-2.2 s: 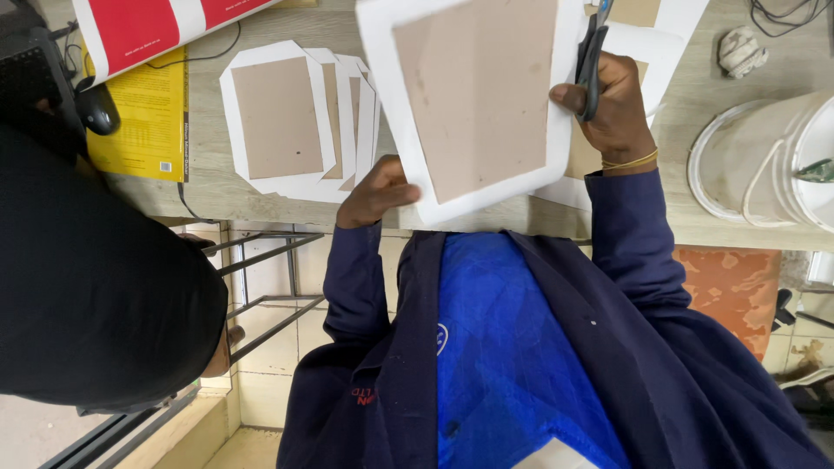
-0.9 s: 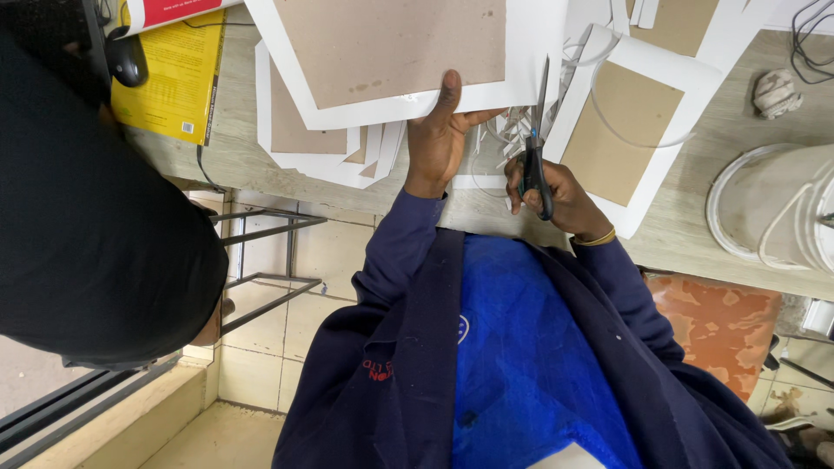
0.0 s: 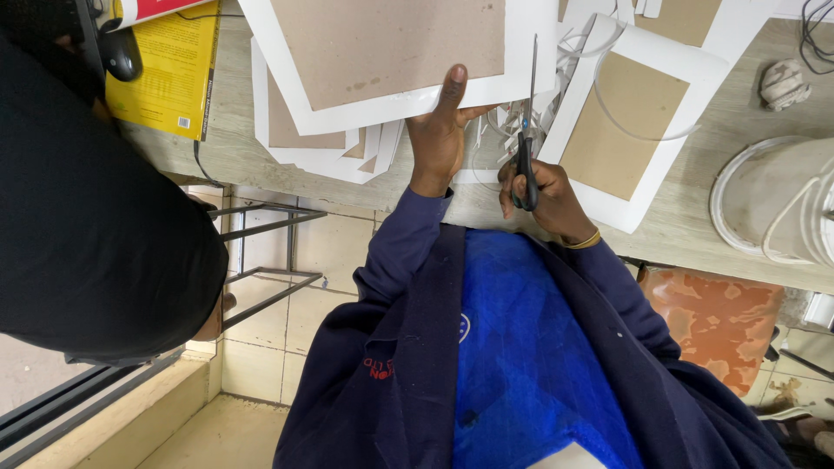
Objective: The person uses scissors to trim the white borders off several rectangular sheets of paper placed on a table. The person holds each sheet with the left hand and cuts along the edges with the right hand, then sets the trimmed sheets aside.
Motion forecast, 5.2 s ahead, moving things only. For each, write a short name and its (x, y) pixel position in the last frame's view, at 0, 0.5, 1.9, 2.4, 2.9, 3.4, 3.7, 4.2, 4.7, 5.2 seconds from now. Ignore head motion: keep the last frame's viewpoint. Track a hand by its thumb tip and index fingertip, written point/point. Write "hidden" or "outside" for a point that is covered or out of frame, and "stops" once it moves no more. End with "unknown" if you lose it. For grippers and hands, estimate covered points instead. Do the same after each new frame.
black-handled scissors: (526, 130) (549, 119) (569, 93) (576, 87) (592, 72) (599, 59) (607, 61) (628, 53) (633, 78) (665, 62)
white sheet with brown cardboard panel: (391, 26) (435, 25) (456, 34) (463, 38) (477, 48) (476, 54) (464, 57) (469, 52) (481, 48) (511, 79)
left hand: (462, 78)/(470, 92) (487, 92)/(491, 100) (495, 118)/(486, 102) (497, 122)/(486, 107) (509, 127)/(504, 122) (507, 132)/(503, 127) (496, 135)/(491, 120) (452, 129)/(448, 109) (481, 132)/(487, 113) (454, 164)/(441, 125)
right hand: (514, 181)/(510, 194) (537, 162)/(519, 171) (553, 138)/(528, 152) (558, 129)/(537, 149) (574, 118)/(551, 140) (581, 101)/(554, 77) (579, 104)/(560, 121) (570, 103)/(575, 103) (559, 109)/(567, 113) (597, 108)/(608, 103)

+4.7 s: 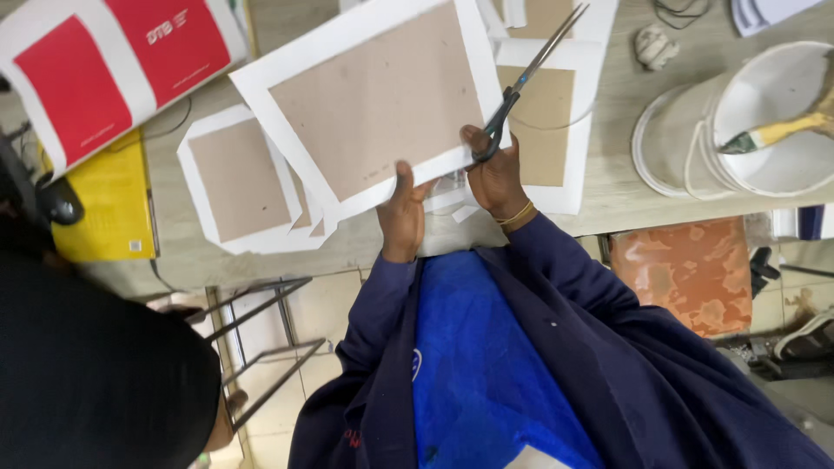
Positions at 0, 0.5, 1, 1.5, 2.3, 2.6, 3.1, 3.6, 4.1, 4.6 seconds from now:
black-handled scissors: (516, 87) (537, 66) (510, 107) (503, 120) (497, 114) (500, 107) (486, 118) (485, 116) (489, 109) (488, 118)
white sheet with brown cardboard panel: (378, 102) (416, 118) (361, 102) (368, 100) (379, 104) (369, 103) (371, 108) (372, 109) (381, 108) (370, 107)
left hand: (405, 172)/(406, 153) (394, 206)/(372, 174) (368, 184)/(340, 159) (369, 178)/(337, 150) (376, 182)/(342, 154) (371, 179)/(339, 154) (371, 181)/(339, 155) (371, 179)/(342, 155) (380, 181)/(349, 157) (374, 180)/(347, 160)
right hand: (466, 131)/(473, 132) (498, 120)/(506, 113) (495, 165)/(481, 155) (496, 181)/(480, 170) (496, 161)/(481, 174) (494, 152)/(477, 173) (495, 169)/(474, 178) (486, 167)/(474, 180) (485, 156)/(474, 173) (493, 162)/(472, 177)

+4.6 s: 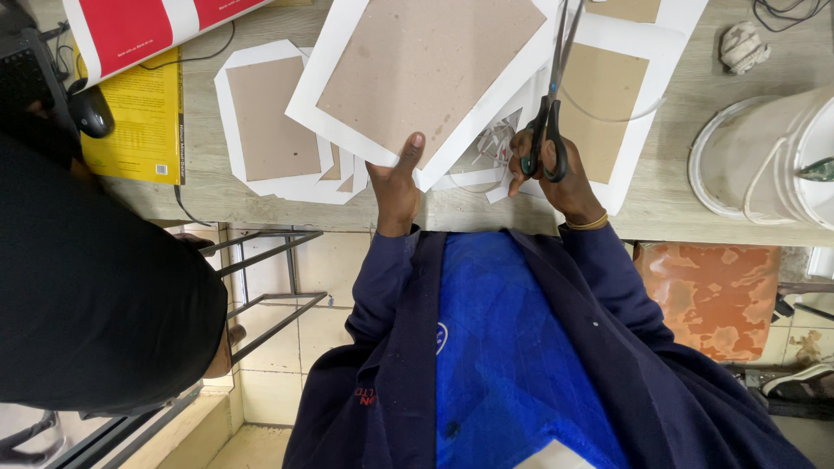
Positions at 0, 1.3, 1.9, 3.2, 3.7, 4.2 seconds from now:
black-handled scissors: (553, 91) (542, 94) (548, 90) (564, 76) (631, 52) (550, 100)
white sheet with brown cardboard panel: (427, 59) (427, 60) (435, 65) (442, 69) (497, 100) (394, 66)
left hand: (417, 139)/(391, 113) (416, 139)/(386, 111) (423, 140)/(392, 109) (426, 143)/(399, 115) (398, 169)/(410, 123) (384, 136)/(388, 132)
right hand: (548, 141)/(519, 153) (537, 147)/(513, 158) (541, 139)/(515, 158) (547, 121)/(523, 143) (557, 110)/(565, 107) (538, 151)/(517, 153)

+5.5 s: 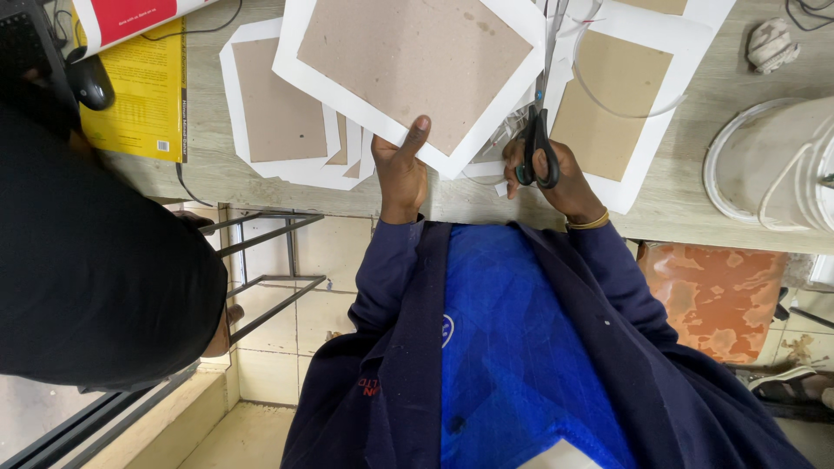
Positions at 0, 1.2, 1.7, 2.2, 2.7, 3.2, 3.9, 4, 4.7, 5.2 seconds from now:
black-handled scissors: (540, 98) (528, 103) (544, 97) (531, 101) (529, 101) (527, 105) (524, 108) (523, 109) (535, 97) (522, 107)

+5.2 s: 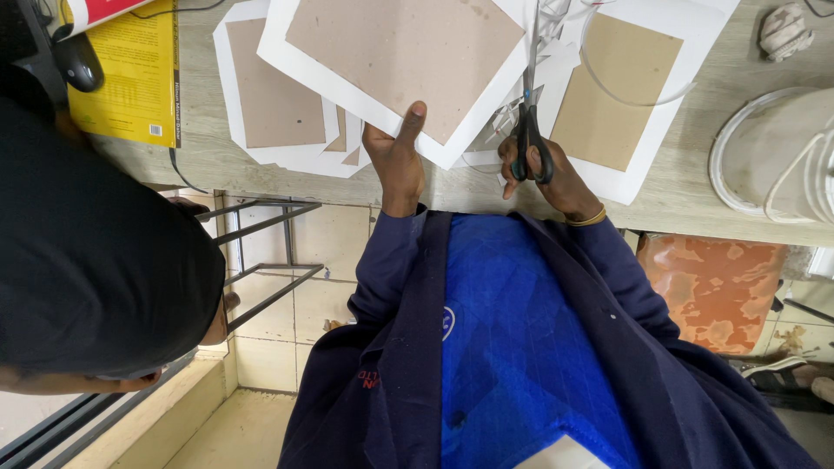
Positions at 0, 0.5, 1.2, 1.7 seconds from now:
black-handled scissors: (528, 94) (530, 92) (532, 87) (550, 76)
right hand: (528, 145)/(500, 160) (529, 142)/(501, 159) (528, 139)/(506, 159) (537, 123)/(519, 144)

